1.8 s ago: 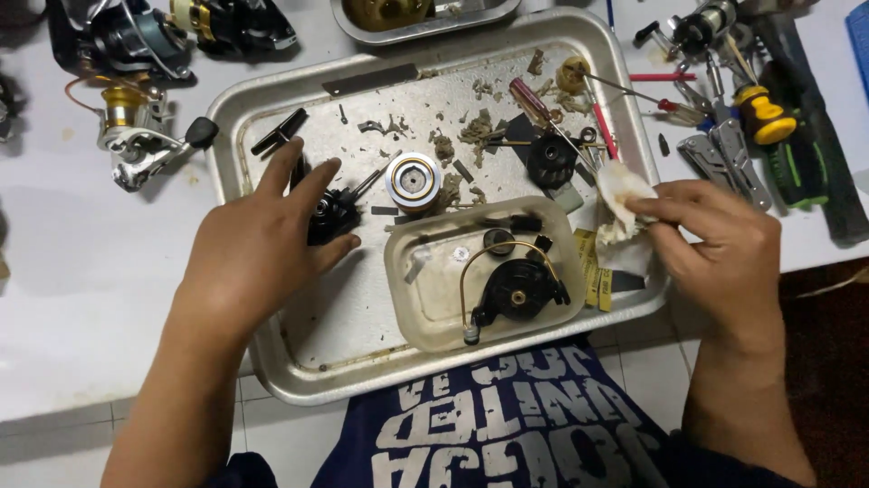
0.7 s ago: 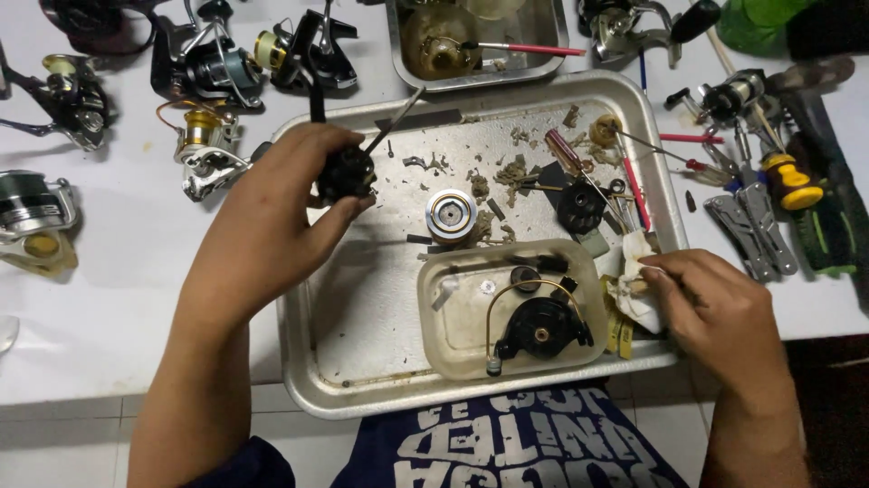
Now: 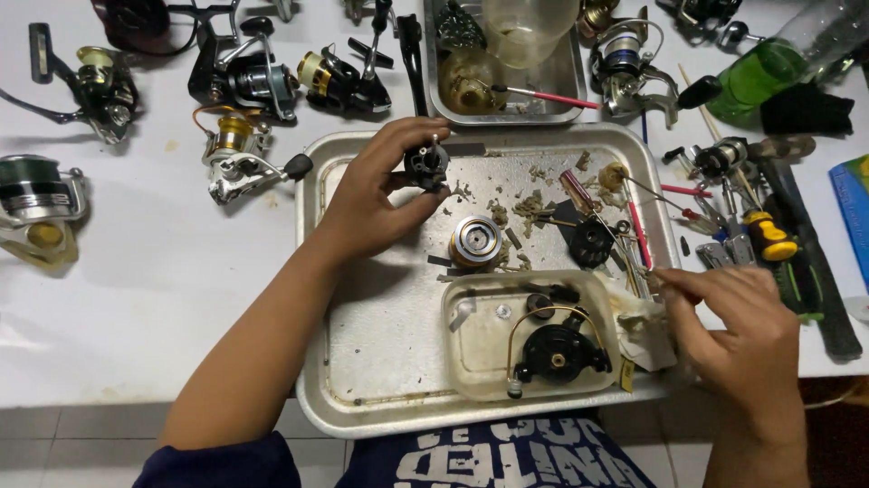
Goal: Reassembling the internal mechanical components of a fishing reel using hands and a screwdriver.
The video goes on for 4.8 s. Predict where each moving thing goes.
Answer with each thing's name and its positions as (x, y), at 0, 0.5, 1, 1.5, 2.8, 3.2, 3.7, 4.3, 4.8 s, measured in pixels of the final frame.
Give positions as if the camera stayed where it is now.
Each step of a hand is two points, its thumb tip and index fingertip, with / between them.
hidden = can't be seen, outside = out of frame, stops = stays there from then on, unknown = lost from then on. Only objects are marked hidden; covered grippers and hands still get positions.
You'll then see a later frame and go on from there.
black fishing reel body with shaft: (426, 164) (411, 154) (424, 165) (449, 214) (420, 186) (439, 157) (501, 207) (503, 224) (489, 206)
left hand: (445, 192)/(447, 133) (431, 170)/(429, 118) (450, 195)/(446, 131) (471, 246)/(476, 185) (446, 210)/(448, 160) (456, 181)/(448, 126) (506, 243)/(497, 179) (516, 261)/(526, 196) (497, 229)/(515, 173)
right hand: (668, 291)/(660, 275) (655, 273)/(661, 246) (619, 284)/(627, 246) (480, 228)/(478, 219) (574, 206)/(575, 194) (655, 239)/(652, 227) (530, 242)/(532, 201) (522, 235)/(520, 231) (514, 217)/(510, 216)

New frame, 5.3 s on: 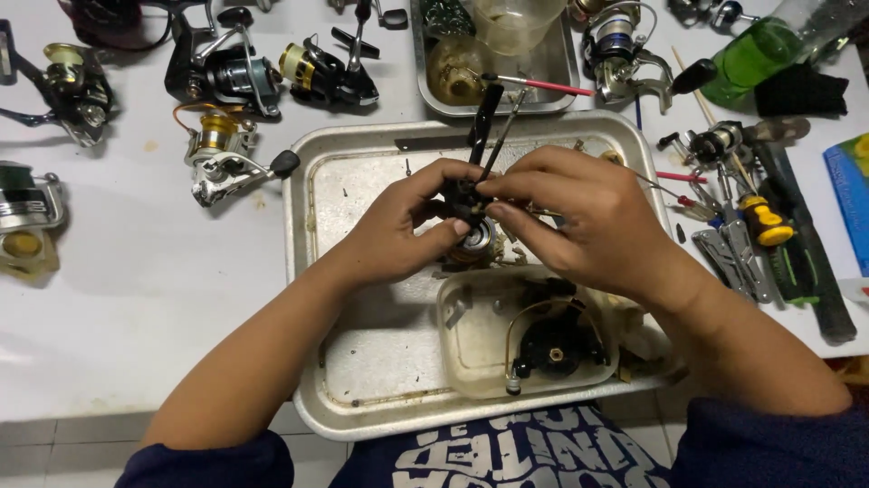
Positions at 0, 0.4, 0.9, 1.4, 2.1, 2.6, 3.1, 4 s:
black fishing reel body with shaft: (466, 199) (459, 200) (462, 200) (467, 198) (454, 179) (455, 180) (457, 181) (460, 188)
left hand: (466, 222)/(487, 178) (462, 224)/(480, 179) (468, 223)/(484, 176) (470, 225)/(485, 173) (458, 199)/(469, 150) (463, 204)/(458, 152) (468, 208)/(464, 157) (474, 213)/(465, 163)
right hand: (488, 210)/(483, 187) (482, 204)/(476, 202) (484, 198)/(483, 199) (492, 198)/(490, 195) (532, 172)/(530, 162) (481, 189)/(479, 179) (483, 196)/(485, 197) (488, 206)/(497, 217)

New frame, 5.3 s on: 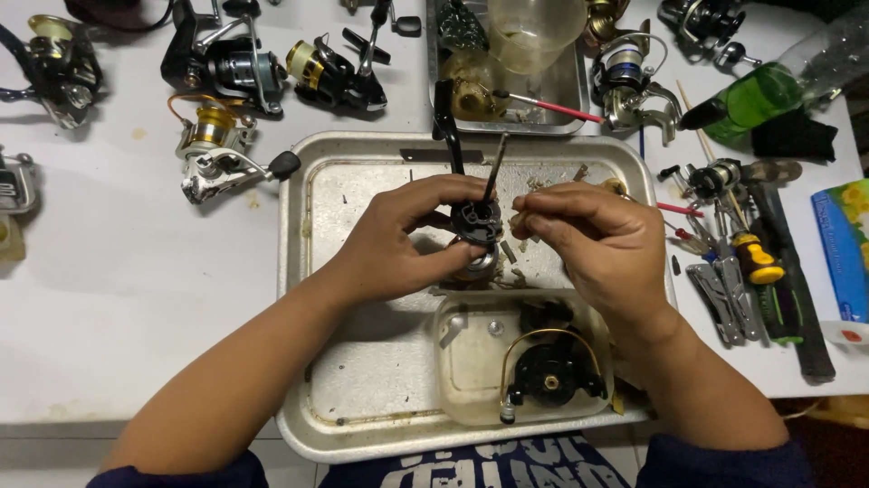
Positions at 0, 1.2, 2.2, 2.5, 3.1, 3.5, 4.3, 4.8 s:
left hand: (478, 248)/(484, 194) (479, 249)/(492, 197) (480, 253)/(497, 206) (478, 251)/(498, 203) (479, 243)/(495, 193) (478, 242)/(498, 194) (489, 272)/(500, 201) (487, 264)/(501, 201)
right hand: (527, 226)/(532, 203) (503, 235)/(502, 236) (502, 239)/(493, 230) (505, 236)/(495, 227) (506, 230)/(495, 213) (502, 230)/(494, 209) (502, 242)/(493, 235) (499, 241)/(494, 237)

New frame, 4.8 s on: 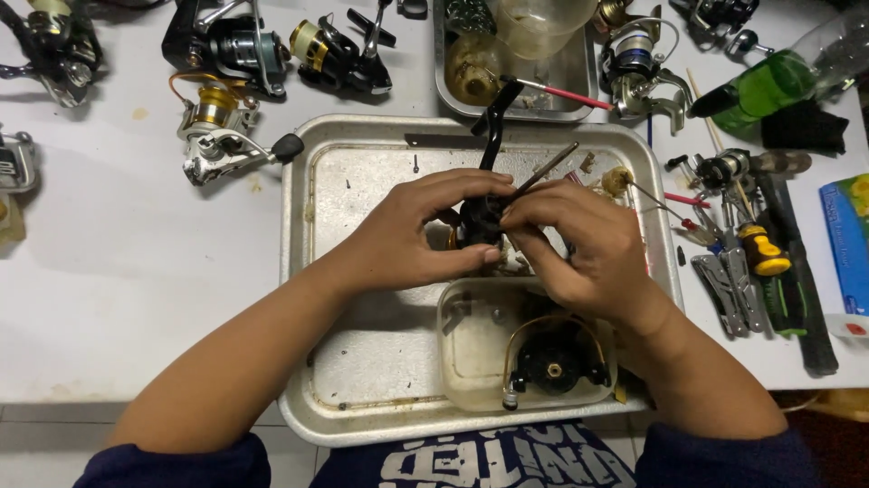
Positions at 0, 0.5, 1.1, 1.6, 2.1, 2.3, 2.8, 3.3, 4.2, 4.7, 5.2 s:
left hand: (497, 250)/(512, 187) (501, 257)/(513, 190) (503, 264)/(518, 193) (501, 262)/(517, 190) (501, 258)/(512, 187) (498, 256)/(513, 185) (500, 256)/(513, 187) (499, 263)/(519, 198) (490, 254)/(512, 183) (486, 238)/(497, 188) (487, 220)/(492, 175)
right hand: (509, 227)/(503, 223) (554, 212)/(553, 206) (538, 243)/(546, 231) (520, 233)/(529, 221) (518, 226)/(525, 217) (519, 224)/(522, 218) (519, 220)/(516, 219) (530, 225)/(512, 236) (527, 220)/(517, 225) (515, 206)/(511, 206) (522, 205)/(517, 203)

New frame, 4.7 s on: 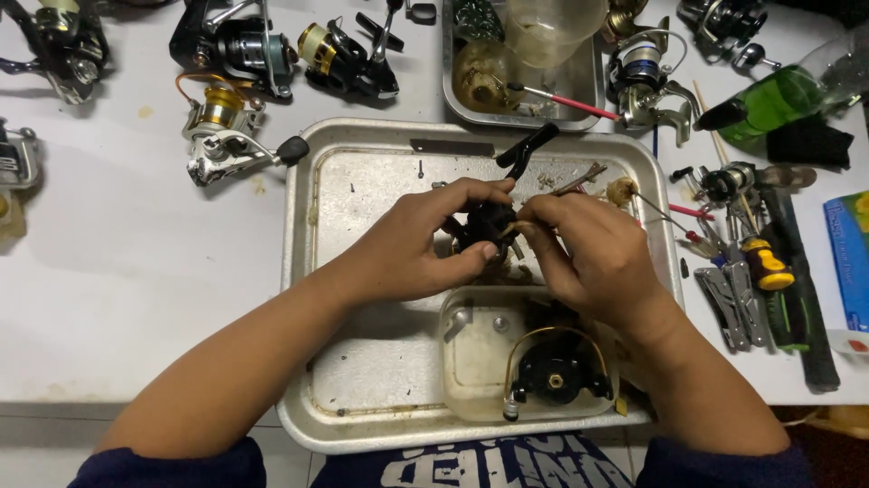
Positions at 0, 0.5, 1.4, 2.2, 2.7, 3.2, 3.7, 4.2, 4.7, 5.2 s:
black fishing reel body with shaft: (489, 224) (494, 213) (502, 210) (507, 218) (508, 210) (495, 181) (502, 199) (513, 201) stops
left hand: (491, 247)/(503, 198) (493, 230)/(499, 184) (485, 218)/(490, 195) (490, 222)/(495, 206) (490, 221)/(493, 195) (473, 195)/(470, 183) (478, 212)/(472, 203) (486, 226)/(483, 212) (478, 219)/(487, 207) (479, 218)/(489, 204)
right hand: (521, 216)/(517, 216) (528, 215)/(523, 213) (537, 212)/(527, 213) (541, 211)/(528, 209) (545, 212)/(533, 205) (522, 225)/(535, 235) (501, 224)/(519, 164) (522, 226)/(540, 192) (520, 233)/(532, 200) (520, 231)/(532, 200)

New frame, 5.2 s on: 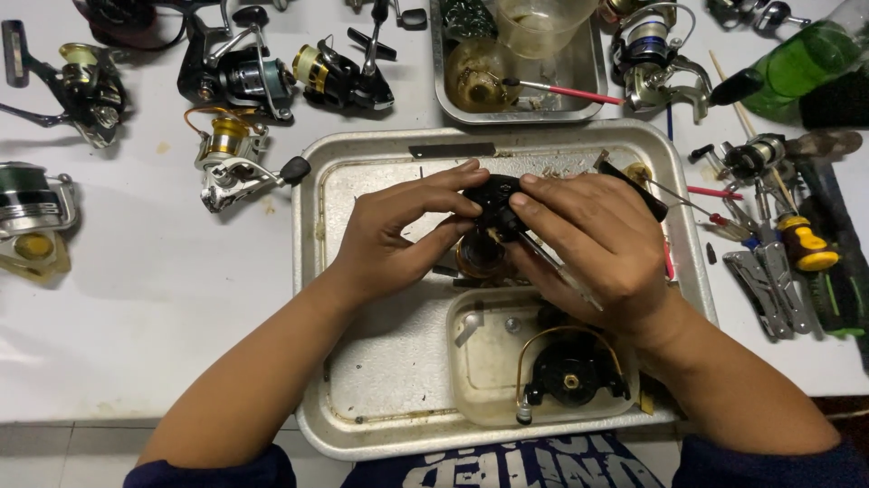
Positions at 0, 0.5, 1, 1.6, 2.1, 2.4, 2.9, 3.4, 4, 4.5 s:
black fishing reel body with shaft: (497, 207) (499, 207) (498, 208) (503, 215) (502, 212) (500, 212) (500, 213) (516, 202) (551, 171) (542, 215)
left hand: (469, 224)/(477, 211) (473, 234)/(475, 221) (476, 237)/(472, 226) (470, 223)/(477, 209) (471, 227)/(477, 209) (471, 226)/(469, 201) (468, 219)/(475, 206) (462, 205)/(463, 182) (442, 187)/(433, 144) (459, 227)/(462, 186)
right hand: (510, 235)/(518, 203) (510, 230)/(522, 198) (509, 229)/(520, 198) (501, 238)/(514, 197) (502, 234)/(514, 195) (501, 232)/(515, 195) (500, 235)/(509, 195) (523, 230)/(532, 177) (564, 197)/(553, 148) (567, 234)/(536, 184)

